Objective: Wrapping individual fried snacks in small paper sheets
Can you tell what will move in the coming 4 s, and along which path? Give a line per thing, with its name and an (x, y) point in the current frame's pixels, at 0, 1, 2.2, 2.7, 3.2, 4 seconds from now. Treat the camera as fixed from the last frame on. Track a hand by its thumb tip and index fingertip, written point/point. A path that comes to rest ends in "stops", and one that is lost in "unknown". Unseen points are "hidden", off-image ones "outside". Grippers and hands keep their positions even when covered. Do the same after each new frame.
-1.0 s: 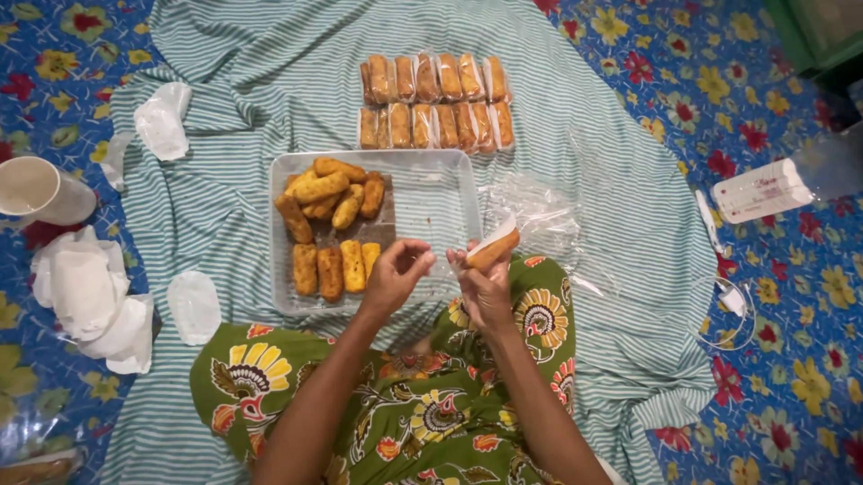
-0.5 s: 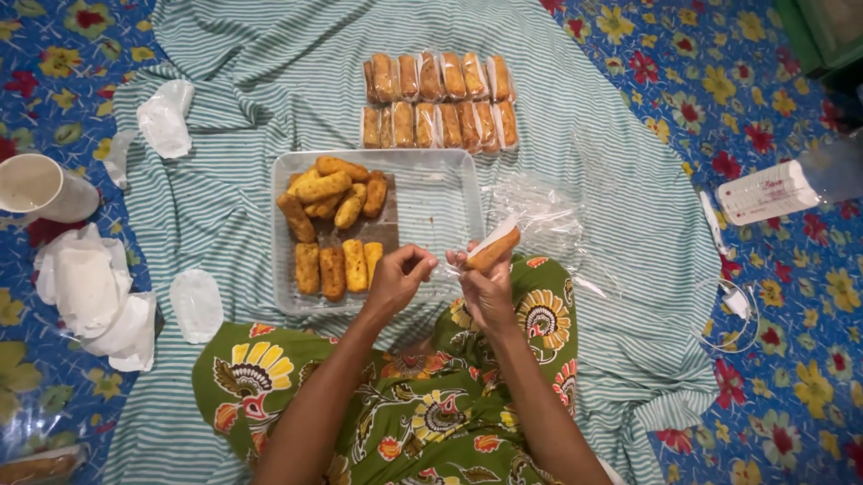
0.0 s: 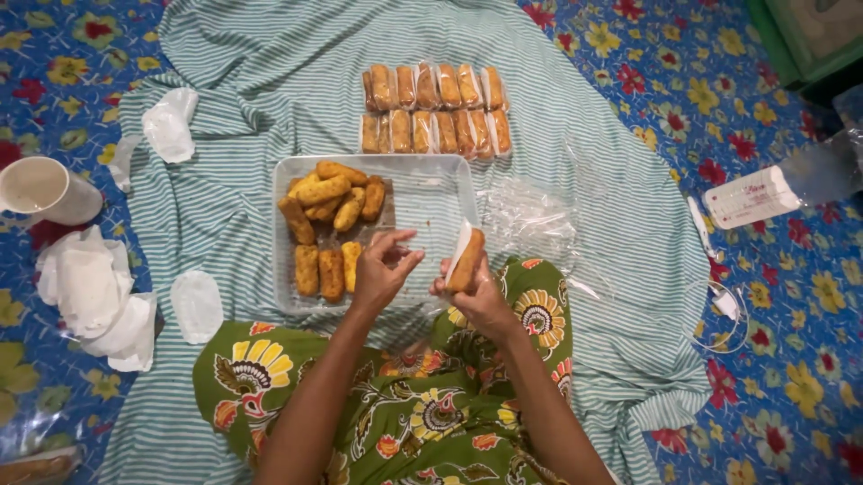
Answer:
fried snack roll in a white paper liner and clear wrapper: (467, 260) (456, 266) (441, 280) (445, 274) (437, 276) (444, 274)
left hand: (422, 256)/(413, 235) (439, 277)/(431, 235) (433, 267)/(418, 227) (438, 280)/(423, 231) stops
right hand: (448, 297)/(469, 245) (448, 309)/(455, 253) (442, 322)/(444, 258) (448, 319)/(447, 254) (445, 321)/(440, 255) (451, 316)/(443, 255)

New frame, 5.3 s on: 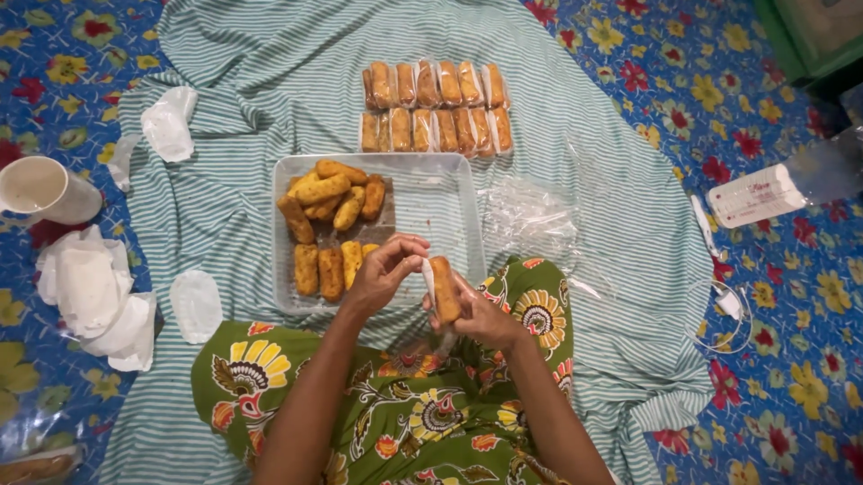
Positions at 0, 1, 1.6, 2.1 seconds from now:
left hand: (419, 257)/(426, 254) (413, 247)/(419, 245) (417, 251)/(421, 256) (436, 279)/(424, 230)

